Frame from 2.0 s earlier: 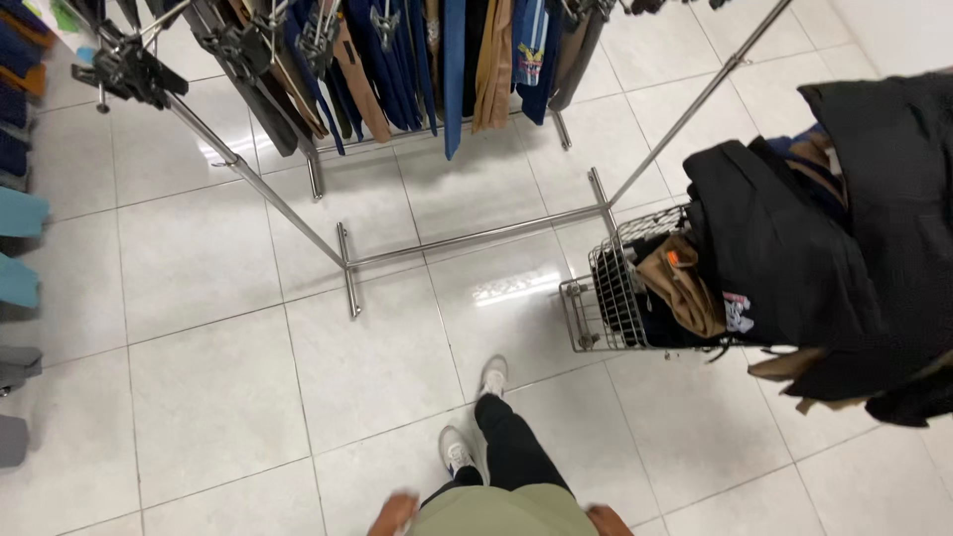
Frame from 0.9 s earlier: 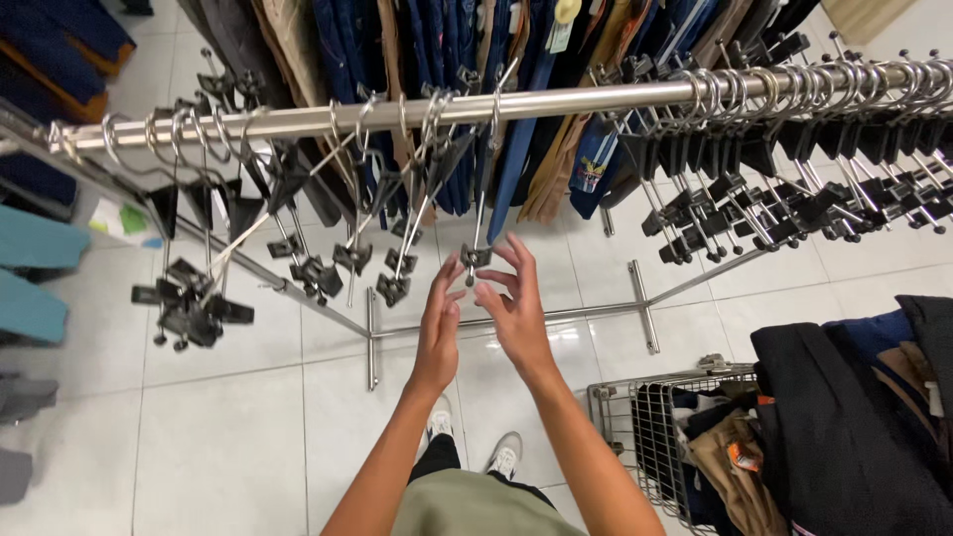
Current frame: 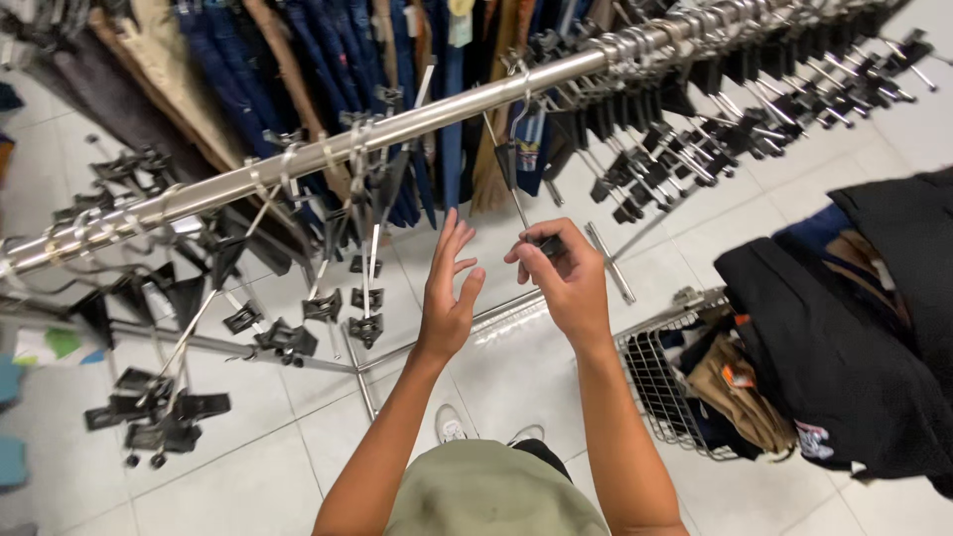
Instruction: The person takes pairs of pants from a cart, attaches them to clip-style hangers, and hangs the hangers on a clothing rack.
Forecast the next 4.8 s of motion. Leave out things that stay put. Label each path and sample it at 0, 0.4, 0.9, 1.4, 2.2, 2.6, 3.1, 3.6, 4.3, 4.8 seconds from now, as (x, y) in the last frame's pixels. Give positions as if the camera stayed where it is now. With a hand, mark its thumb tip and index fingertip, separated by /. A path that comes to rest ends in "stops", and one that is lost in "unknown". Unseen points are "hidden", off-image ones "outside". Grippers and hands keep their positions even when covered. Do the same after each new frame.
black clip hanger with metal hook: (506, 161) (573, 232) (681, 384) (873, 407) outside outside outside outside outside hidden
small black pants with orange tag: (826, 357) (826, 357) (826, 357) (826, 357) (826, 357) (826, 357) (830, 375) (839, 383) (834, 377) (733, 369)
left hand: (481, 270)/(461, 222) (534, 252)/(523, 212) (660, 379)/(667, 368) (857, 396)/(866, 385) outside (862, 290)/(874, 294) (826, 346)/(839, 317) (825, 398)/(843, 353) (825, 481)/(858, 413) (733, 456)/(748, 372)
right hand: (522, 245)/(524, 240) (602, 322)/(597, 314) (751, 459)/(720, 448) (926, 483)/(915, 476) outside outside (892, 444)/(946, 484) (881, 465)/(915, 469) (870, 462)/(898, 460) (751, 402)/(772, 397)

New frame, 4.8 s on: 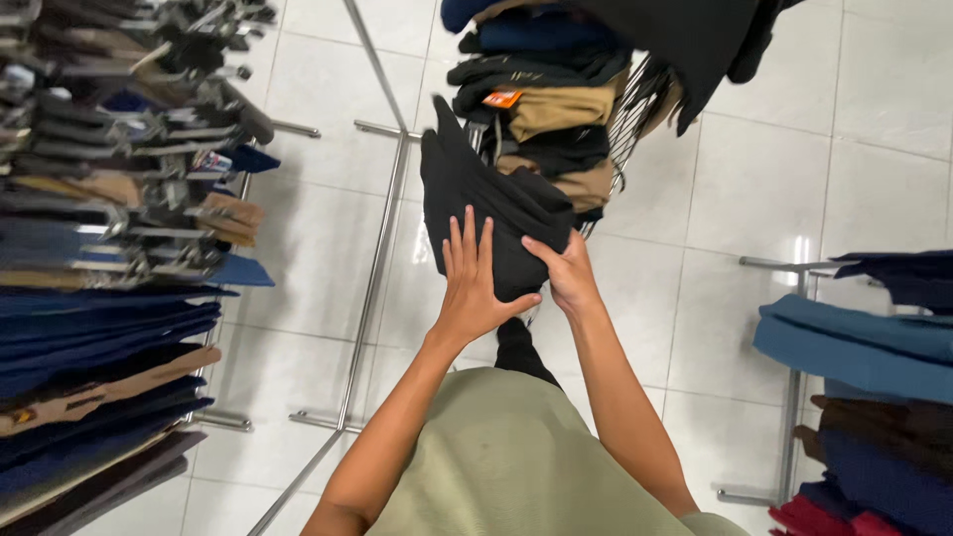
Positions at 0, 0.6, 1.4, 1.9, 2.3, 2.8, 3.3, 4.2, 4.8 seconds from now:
small black pants with orange tag: (488, 216) (473, 313) (534, 327) (539, 358) (537, 370) (549, 328) (540, 310) (590, 82) (596, 39)
left hand: (541, 299)/(492, 218) (491, 347)/(471, 294) (515, 311)/(513, 315) (556, 445)/(549, 360) (518, 408)/(515, 339) (556, 383)/(548, 331) (507, 323)/(502, 321) outside/(504, 5) outside
right hand: (518, 237)/(531, 209) (482, 322)/(484, 288) (551, 367)/(552, 353) (562, 329)/(558, 326) (569, 333)/(558, 333) (522, 383)/(559, 326) (584, 302)/(587, 292) outside outside

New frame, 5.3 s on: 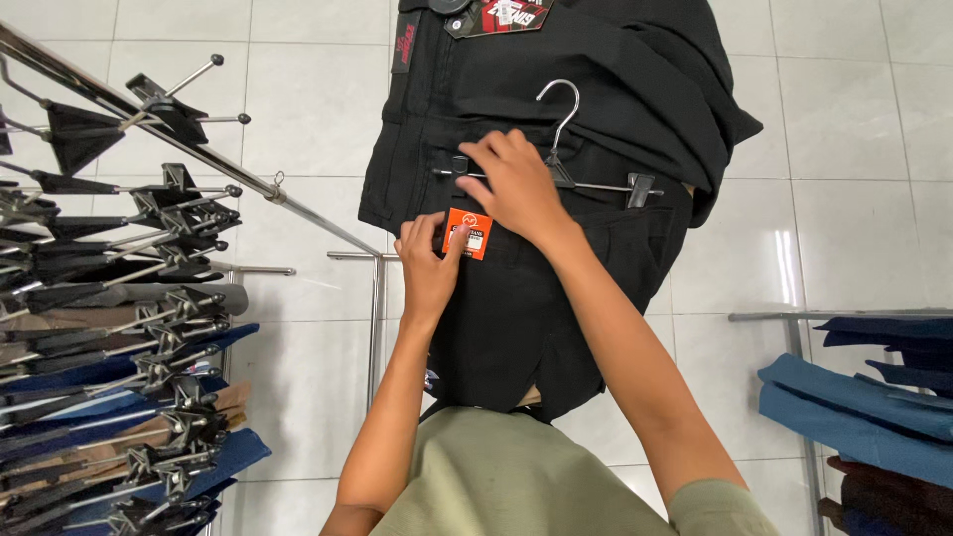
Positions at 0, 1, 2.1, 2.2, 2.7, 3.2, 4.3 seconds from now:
black clip hanger with metal hook: (555, 174) (584, 190) (573, 208) (577, 205) (549, 201) (558, 198) (567, 208)
small black pants with orange tag: (521, 305) (515, 316) (547, 314) (547, 311) (564, 321) stops
left hand: (466, 227)/(450, 218) (468, 227)/(460, 217) (511, 211)/(494, 199) (582, 207)/(573, 198) (672, 188)/(653, 181) (712, 158)/(663, 191) (723, 181)/(671, 180)
right hand: (464, 183)/(466, 157) (484, 211)/(484, 181) (652, 217)/(674, 193) (661, 232)/(680, 217) (666, 238)/(663, 239) (673, 235)/(670, 233) (675, 228)/(672, 232)

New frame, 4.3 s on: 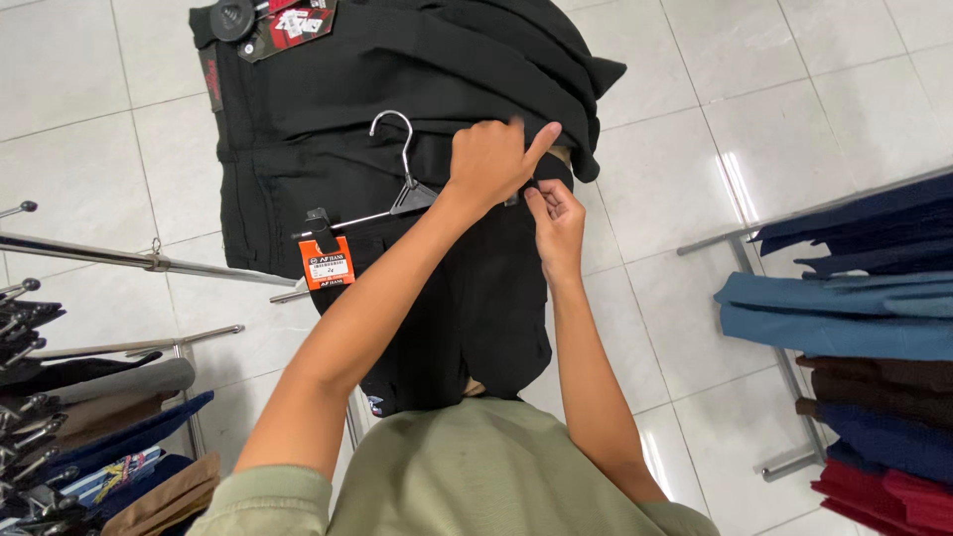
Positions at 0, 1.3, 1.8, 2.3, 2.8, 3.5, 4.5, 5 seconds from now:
black clip hanger with metal hook: (414, 197) (442, 369) outside outside outside outside outside outside
small black pants with orange tag: (454, 305) (421, 424) outside outside outside outside outside outside
left hand: (550, 130)/(510, 141) (342, 393)/(319, 370) outside outside outside outside outside outside
right hand: (528, 187)/(525, 191) (481, 378)/(487, 361) outside outside outside outside outside outside

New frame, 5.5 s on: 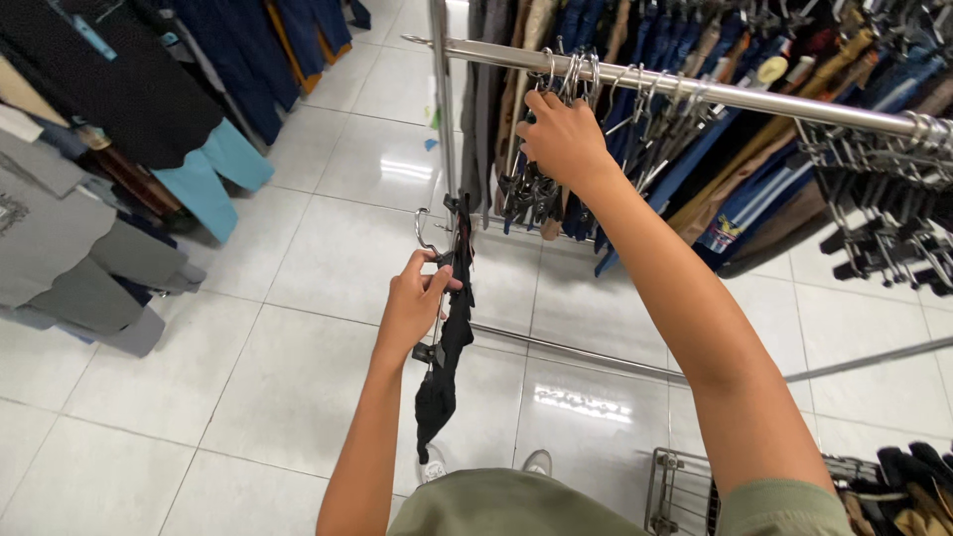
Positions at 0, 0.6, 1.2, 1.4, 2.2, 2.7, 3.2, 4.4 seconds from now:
black clip hanger with metal hook: (444, 265) (542, 249) (597, 246) (584, 237) (504, 216) (477, 137) (448, 128) (446, 119)
small black pants with orange tag: (447, 339) (665, 333) (790, 342) (758, 340) (538, 329) (562, 263) (533, 242) (542, 199)
bunch of empty black clip hangers: (566, 156) (711, 185) (772, 200) (764, 198) (753, 187) stops
left hand: (447, 267)/(442, 265) (561, 253)/(548, 249) (624, 252)/(610, 244) (613, 243)/(598, 235) (501, 234)/(482, 218) (472, 223)/(448, 210) (449, 185)/(434, 180) (415, 199)/(412, 202)
right hand: (527, 145)/(525, 130) (672, 172)/(666, 154) (745, 190)/(724, 165) (751, 180)/(723, 158) (514, 187)/(500, 190) (482, 97)/(477, 111) (442, 86)/(441, 102) (485, 117)/(473, 101)

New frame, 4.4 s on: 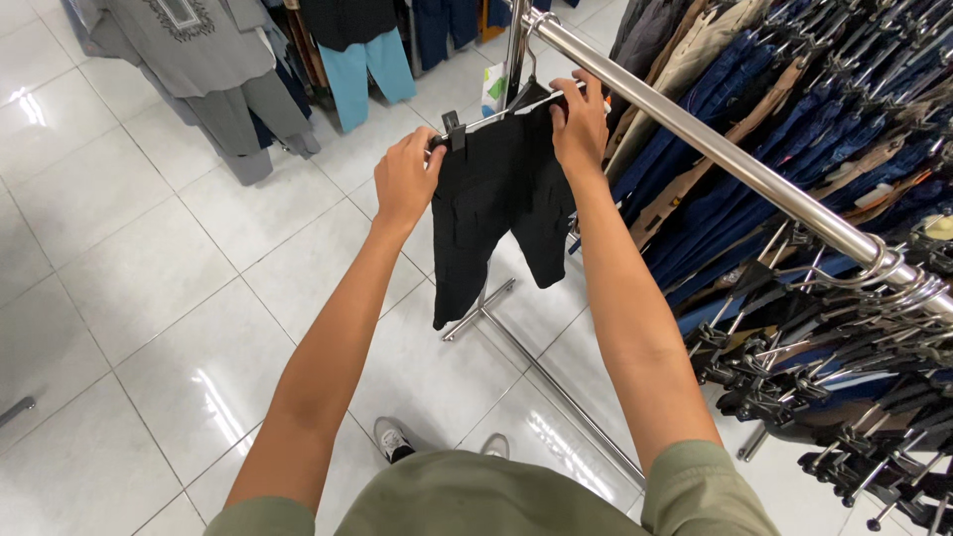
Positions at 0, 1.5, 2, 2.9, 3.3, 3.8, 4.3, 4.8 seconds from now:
small black pants with orange tag: (499, 194) (475, 173) (501, 184) (492, 210) stops
left hand: (440, 151)/(436, 152) (429, 240)/(422, 226) (448, 239)/(440, 230) (442, 276)/(437, 267) (424, 358)/(417, 348) (380, 439)/(369, 445) (530, 329)/(536, 327) (704, 270)/(718, 284)
right hand: (557, 110)/(550, 88) (472, 276)/(492, 268) (489, 258)/(502, 242) (485, 285)/(500, 280) (484, 383)/(493, 371) (476, 484)/(470, 490) (613, 364)/(618, 352) (670, 315)/(695, 298)

